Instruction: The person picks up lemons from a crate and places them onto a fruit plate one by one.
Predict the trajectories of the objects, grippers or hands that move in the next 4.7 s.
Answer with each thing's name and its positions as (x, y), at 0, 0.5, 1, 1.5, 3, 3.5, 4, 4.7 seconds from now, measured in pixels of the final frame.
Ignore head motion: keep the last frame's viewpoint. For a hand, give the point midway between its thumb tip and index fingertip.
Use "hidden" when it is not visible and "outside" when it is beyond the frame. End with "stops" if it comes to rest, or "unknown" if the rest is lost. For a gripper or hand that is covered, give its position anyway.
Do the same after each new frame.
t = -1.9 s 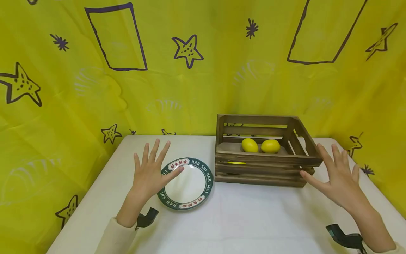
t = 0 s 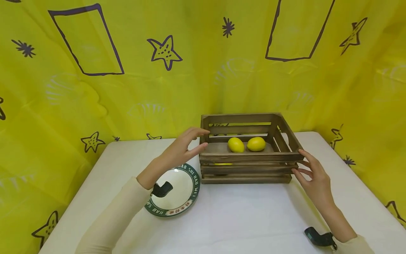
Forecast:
yellow lemon: (223, 164) (223, 164) (223, 164) (223, 164) (223, 164) (224, 165) (226, 165) (229, 155)
left hand: (211, 140) (226, 140) (231, 143) (233, 148) unknown

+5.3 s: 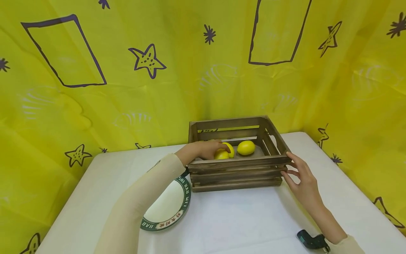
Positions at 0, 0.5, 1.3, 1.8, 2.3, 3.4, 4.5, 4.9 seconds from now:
yellow lemon: (222, 155) (222, 148) (218, 140) (209, 134) (200, 138) (177, 159) (166, 178) (166, 181)
left hand: (228, 159) (230, 149) (225, 140) (217, 135) (210, 140) (184, 159) (172, 175) (172, 179)

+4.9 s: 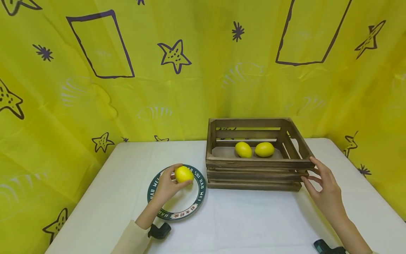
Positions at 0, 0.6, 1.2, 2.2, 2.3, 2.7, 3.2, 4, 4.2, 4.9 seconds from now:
left hand: (189, 173) (191, 175) (190, 175) (188, 167) (188, 165) (194, 157) (208, 147) (239, 136) (243, 133) (252, 121)

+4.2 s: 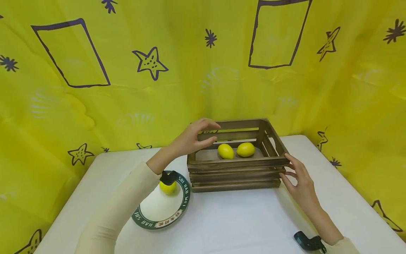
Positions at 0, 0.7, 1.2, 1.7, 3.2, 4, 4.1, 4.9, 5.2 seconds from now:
left hand: (221, 135) (229, 123) (233, 118) (243, 119) (237, 151) (233, 158) (233, 159) (233, 156) (235, 152)

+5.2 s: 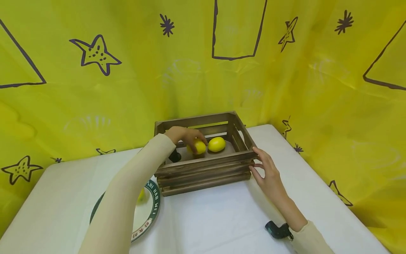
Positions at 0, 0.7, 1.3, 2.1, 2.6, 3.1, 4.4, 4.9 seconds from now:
yellow lemon: (197, 147) (200, 139) (199, 131) (191, 131) (174, 133) (158, 141) (115, 181) (108, 195)
left hand: (205, 149) (209, 142) (209, 133) (203, 133) (187, 134) (173, 143) (129, 180) (122, 193)

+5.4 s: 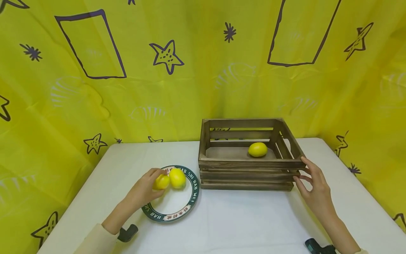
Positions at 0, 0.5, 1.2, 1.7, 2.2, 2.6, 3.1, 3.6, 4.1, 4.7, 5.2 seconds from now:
left hand: (168, 184) (168, 185) (170, 179) (170, 175) (173, 164) (184, 151) (208, 136) (227, 125) (243, 115) (259, 116) (268, 124)

